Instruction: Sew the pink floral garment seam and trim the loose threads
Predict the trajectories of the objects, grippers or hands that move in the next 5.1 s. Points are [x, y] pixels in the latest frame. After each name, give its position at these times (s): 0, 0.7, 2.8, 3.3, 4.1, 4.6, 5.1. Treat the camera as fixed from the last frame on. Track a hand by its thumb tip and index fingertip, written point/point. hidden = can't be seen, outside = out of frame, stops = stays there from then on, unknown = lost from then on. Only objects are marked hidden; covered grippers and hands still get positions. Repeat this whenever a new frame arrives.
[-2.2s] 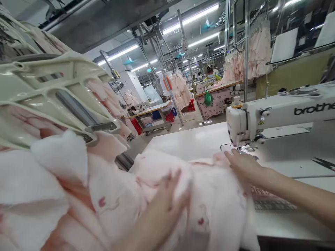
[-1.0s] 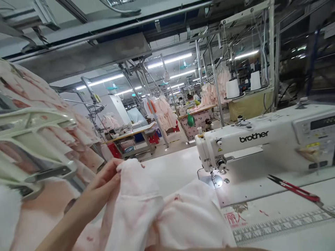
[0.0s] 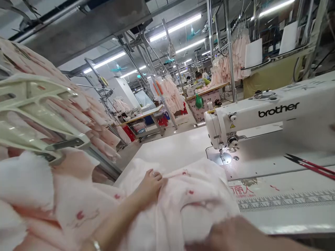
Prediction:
pink floral garment: [175, 206] [174, 180] [174, 178] [177, 172] [181, 158] [182, 154] [181, 154]
left hand: [160, 183]/[166, 179] [179, 211]/[186, 205] [215, 173]/[213, 179] [217, 173]/[214, 178] [218, 159]/[216, 161] [215, 155]/[216, 158] [215, 153]/[216, 155]
right hand: [217, 244]/[220, 241] [237, 197]/[227, 193] unknown

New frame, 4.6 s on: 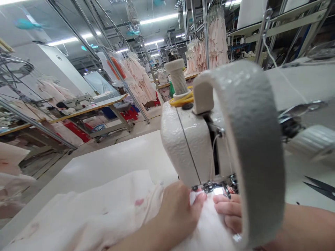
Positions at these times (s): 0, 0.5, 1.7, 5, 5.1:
pink floral garment: [120, 213] [117, 216] hidden [124, 236] [124, 234]
left hand: [198, 195]/[198, 198] [197, 190]/[198, 193] outside unknown
right hand: [235, 227]/[232, 237] [235, 232]/[236, 240] outside [241, 245]/outside [238, 236]/[236, 242]

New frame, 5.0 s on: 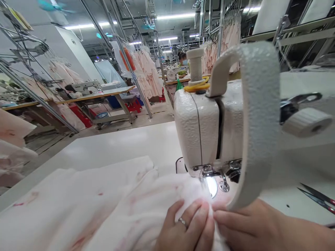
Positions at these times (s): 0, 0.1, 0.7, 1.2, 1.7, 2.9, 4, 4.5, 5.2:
pink floral garment: [120, 209] [121, 208] [117, 207] [123, 202] [123, 200] [108, 223] [112, 224] [114, 220] [113, 221]
right hand: [228, 233]/[223, 241] [226, 224]/[224, 232] [231, 226]/[225, 226] [233, 249]/[213, 227] outside outside outside unknown

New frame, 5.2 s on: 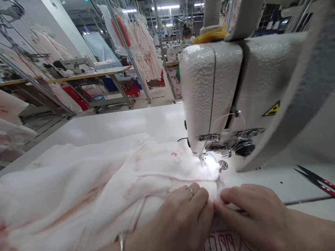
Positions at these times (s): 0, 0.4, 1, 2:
pink floral garment: [115, 188] [113, 191] [83, 214] [91, 200]
left hand: [206, 215]/[206, 220] [208, 213]/[207, 218] [206, 208]/[208, 216] [201, 215]/[213, 215]
right hand: [227, 242]/[219, 219] [233, 225]/[227, 231] [220, 201]/[220, 216] [232, 215]/[214, 214]

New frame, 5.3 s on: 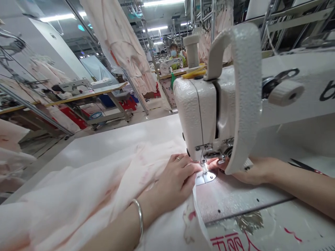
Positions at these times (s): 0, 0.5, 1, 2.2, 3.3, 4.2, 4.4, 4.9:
pink floral garment: [113, 195] [115, 190] [98, 207] hidden outside outside outside outside

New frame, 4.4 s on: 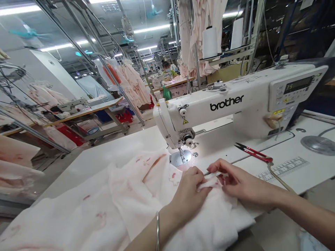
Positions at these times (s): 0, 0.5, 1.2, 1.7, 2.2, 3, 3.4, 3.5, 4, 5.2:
pink floral garment: [139, 204] [135, 204] [135, 203] [127, 208] [111, 213] [126, 178] [127, 174] [126, 175] [125, 175] [128, 173]
left hand: [207, 187]/[206, 192] [208, 189]/[205, 193] [209, 188]/[209, 189] [207, 187]/[208, 188] [183, 184]/[185, 190] [181, 164]/[182, 164] [180, 164]/[182, 164] [180, 164]/[182, 164] [181, 163]/[181, 166] [179, 162]/[181, 165]
right hand: [224, 188]/[214, 177] [217, 182]/[221, 185] [220, 185]/[214, 180] [212, 183]/[214, 187] [191, 180]/[191, 186] [187, 161]/[186, 163] unknown

